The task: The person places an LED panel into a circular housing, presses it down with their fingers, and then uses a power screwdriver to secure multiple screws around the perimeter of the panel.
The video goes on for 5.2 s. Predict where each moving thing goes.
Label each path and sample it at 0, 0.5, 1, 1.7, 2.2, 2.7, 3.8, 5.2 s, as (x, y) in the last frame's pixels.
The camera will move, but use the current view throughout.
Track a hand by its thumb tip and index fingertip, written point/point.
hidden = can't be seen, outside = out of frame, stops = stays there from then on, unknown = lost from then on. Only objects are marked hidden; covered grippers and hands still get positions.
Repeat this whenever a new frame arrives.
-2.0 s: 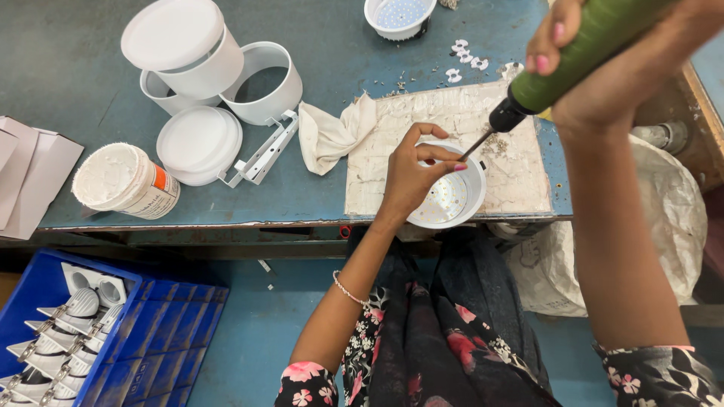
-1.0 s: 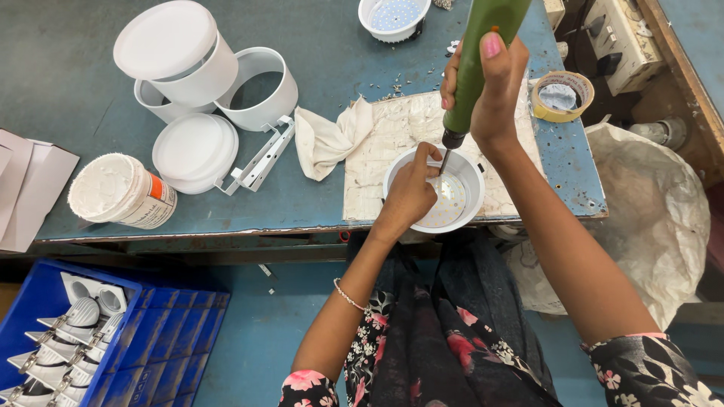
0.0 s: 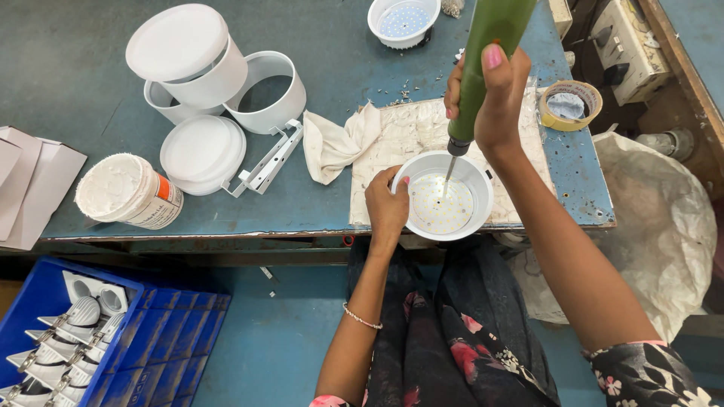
green power screwdriver: (484, 57) (484, 59) (484, 61) (502, 52) (584, 86) (555, 94) (556, 118) (514, 127)
left hand: (404, 179)/(403, 168) (406, 178)/(404, 166) (406, 179)/(405, 166) (407, 180)/(406, 167) (410, 171)/(402, 180) (409, 165)/(392, 182) (405, 175)/(394, 183) (406, 170)/(395, 180)
right hand: (494, 49)/(465, 66) (491, 58)/(461, 75) (499, 50)/(463, 81) (513, 66)/(469, 78) (610, 109)/(543, 112) (590, 110)/(530, 113) (499, 120)/(519, 124) (455, 132)/(475, 138)

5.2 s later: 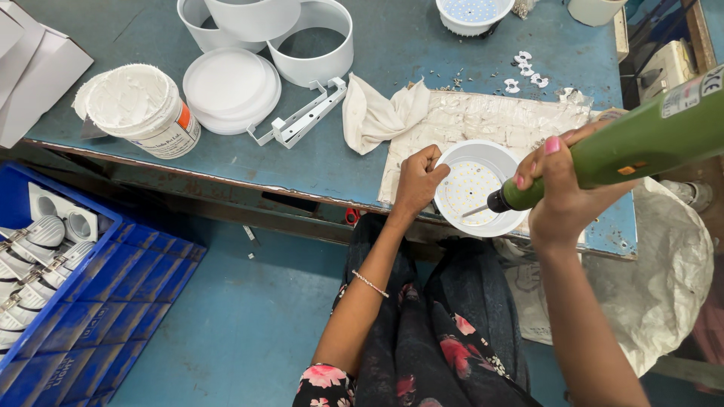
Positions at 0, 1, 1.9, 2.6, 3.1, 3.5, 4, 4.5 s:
green power screwdriver: (622, 147) (632, 104) (615, 88) (598, 88) (568, 72) (629, 63) (643, 50) (626, 54)
right hand: (552, 138)/(568, 150) (567, 97)/(578, 109) (543, 88)/(549, 104) (527, 112)/(541, 99) (493, 115)/(508, 98) (620, 89)/(578, 75) (688, 69)/(600, 75) (660, 73)/(584, 78)

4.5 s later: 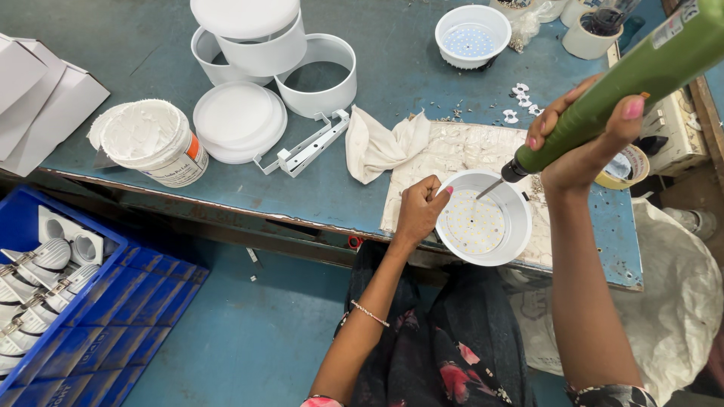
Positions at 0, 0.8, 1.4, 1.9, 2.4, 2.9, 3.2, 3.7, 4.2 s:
green power screwdriver: (611, 96) (615, 104) (610, 100) (606, 99) (602, 96) (593, 91) (604, 94) (602, 96) (598, 101)
right hand: (642, 115)/(573, 115) (650, 125)/(577, 122) (599, 114)/(570, 114) (611, 118)/(569, 113) (624, 112)/(562, 115) (616, 115)/(548, 115) (620, 112)/(558, 109) (619, 109)/(556, 119) (615, 109)/(554, 119)

